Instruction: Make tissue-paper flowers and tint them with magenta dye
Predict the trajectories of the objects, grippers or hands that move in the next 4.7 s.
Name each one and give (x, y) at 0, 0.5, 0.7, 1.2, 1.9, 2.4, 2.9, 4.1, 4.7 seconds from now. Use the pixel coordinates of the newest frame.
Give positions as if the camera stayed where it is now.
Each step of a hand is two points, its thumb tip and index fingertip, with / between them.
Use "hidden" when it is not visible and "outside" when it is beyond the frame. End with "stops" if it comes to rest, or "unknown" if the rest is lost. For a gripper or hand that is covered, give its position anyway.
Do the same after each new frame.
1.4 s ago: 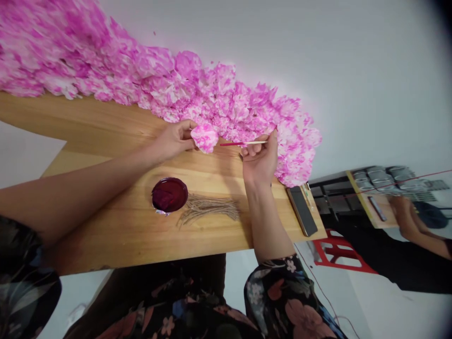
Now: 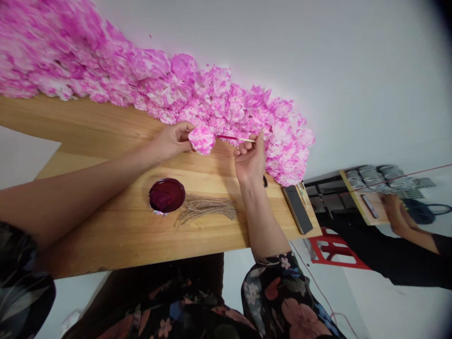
right hand: (265, 121)/(250, 138) (259, 119)/(246, 138) (261, 119)/(248, 138) (263, 118)/(250, 137) (258, 120)/(246, 137) (261, 120)/(247, 134) (264, 119)/(249, 137) (260, 126)/(244, 141) (277, 126)/(250, 140)

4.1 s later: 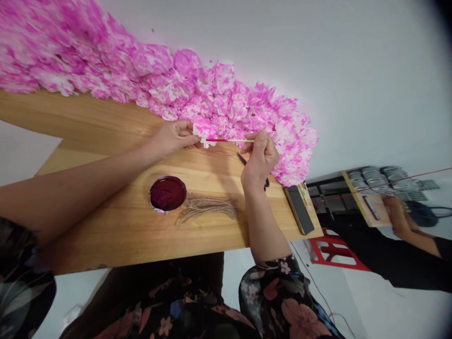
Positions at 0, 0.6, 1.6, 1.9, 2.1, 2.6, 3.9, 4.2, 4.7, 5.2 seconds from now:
pink and white tissue-paper flower: (205, 133) (205, 134) (205, 134) (207, 134) (207, 134) (207, 134) (205, 136) (204, 139) (203, 143) (206, 142)
wooden stick with magenta tip: (231, 140) (240, 140) (236, 149) (188, 190) (192, 183) (236, 150) (244, 141) (246, 139) (241, 137) (241, 136)
left hand: (203, 139)/(195, 137) (205, 141)/(196, 137) (204, 141)/(195, 138) (204, 140)/(195, 136) (206, 140)/(196, 135) (203, 141)/(197, 138) (208, 142)/(199, 136) (206, 146)/(199, 137) stops
right hand: (264, 124)/(247, 140) (282, 125)/(253, 139) (286, 131)/(252, 146) (203, 194)/(194, 197) (211, 177)/(198, 185) (283, 129)/(251, 147) (292, 126)/(260, 139) (294, 127)/(261, 139) (277, 121)/(253, 136) (277, 119)/(253, 136)

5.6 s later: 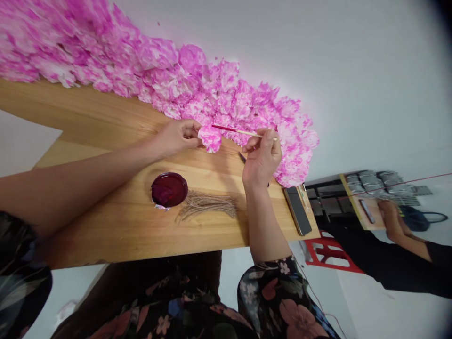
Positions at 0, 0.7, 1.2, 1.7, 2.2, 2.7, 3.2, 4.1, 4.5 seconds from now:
wooden stick with magenta tip: (240, 131) (229, 140) (243, 135) (238, 137) (241, 141) (237, 130) (236, 130) (199, 178) (198, 178)
right hand: (276, 124)/(253, 134) (246, 143)/(236, 142) (282, 121)/(257, 135) (280, 123)/(252, 135) (283, 127)/(251, 136) (265, 119)/(247, 128) (276, 120)/(248, 129) (205, 183)/(192, 185) (202, 180)/(192, 184)

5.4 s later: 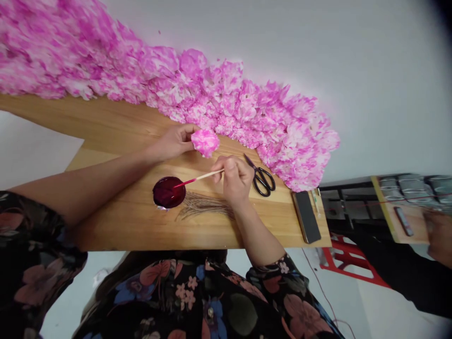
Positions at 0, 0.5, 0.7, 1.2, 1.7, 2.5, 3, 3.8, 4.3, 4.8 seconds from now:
pink and white tissue-paper flower: (205, 141) (207, 142) (208, 142) (206, 133) (201, 123) (205, 129) (202, 128) (200, 122) (202, 124) (200, 126)
wooden stick with magenta tip: (200, 178) (202, 169) (201, 169) (202, 167) (201, 167) (207, 169) (205, 168) (204, 168) (224, 150) (239, 124)
left hand: (208, 149)/(202, 141) (209, 147)/(203, 141) (210, 147)/(204, 141) (209, 141)/(203, 132) (206, 135)/(198, 125) (208, 140)/(204, 130) (204, 139)/(199, 128) (201, 133)/(195, 121) (202, 134)/(199, 125) (201, 136)/(197, 127)
right hand: (224, 160)/(207, 175) (221, 148)/(213, 164) (221, 148)/(214, 162) (214, 155)/(213, 159) (208, 154)/(205, 158) (224, 151)/(214, 157) (223, 151)/(214, 160) (222, 149)/(211, 157) (257, 135)/(241, 145) (300, 109)/(257, 122)

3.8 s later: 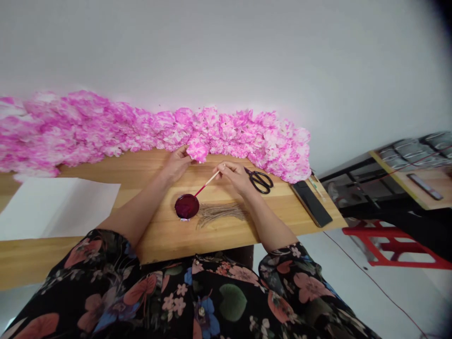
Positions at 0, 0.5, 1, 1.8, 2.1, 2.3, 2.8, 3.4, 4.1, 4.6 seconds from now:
pink and white tissue-paper flower: (198, 150) (200, 151) (198, 153) (201, 158) (201, 158) (201, 158) (200, 156) (199, 154) stops
wooden stick with magenta tip: (208, 182) (219, 165) (223, 146) (221, 150) stops
left hand: (200, 158)/(194, 150) (201, 158)/(197, 152) (201, 160)/(197, 154) (203, 163)/(200, 157) (204, 163)/(200, 158) (204, 163)/(199, 158) (203, 162)/(198, 156) (201, 158)/(196, 154) stops
right hand: (217, 165)/(212, 173) (238, 149)/(231, 158) (253, 130)/(235, 141) (235, 154)/(224, 157) (233, 152)/(222, 154) (233, 151)/(221, 154) (239, 149)/(227, 151) (237, 150)/(226, 152) (233, 150)/(222, 151) (240, 148)/(227, 149)

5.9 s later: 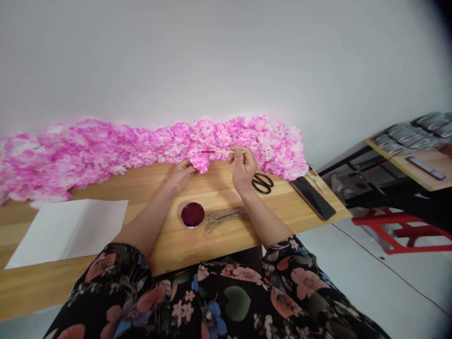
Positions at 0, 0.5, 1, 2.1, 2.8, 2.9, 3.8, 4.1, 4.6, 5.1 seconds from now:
right hand: (237, 148)/(230, 150) (233, 142)/(222, 149) (236, 149)/(224, 154) (232, 152)/(222, 157) (238, 147)/(227, 155) stops

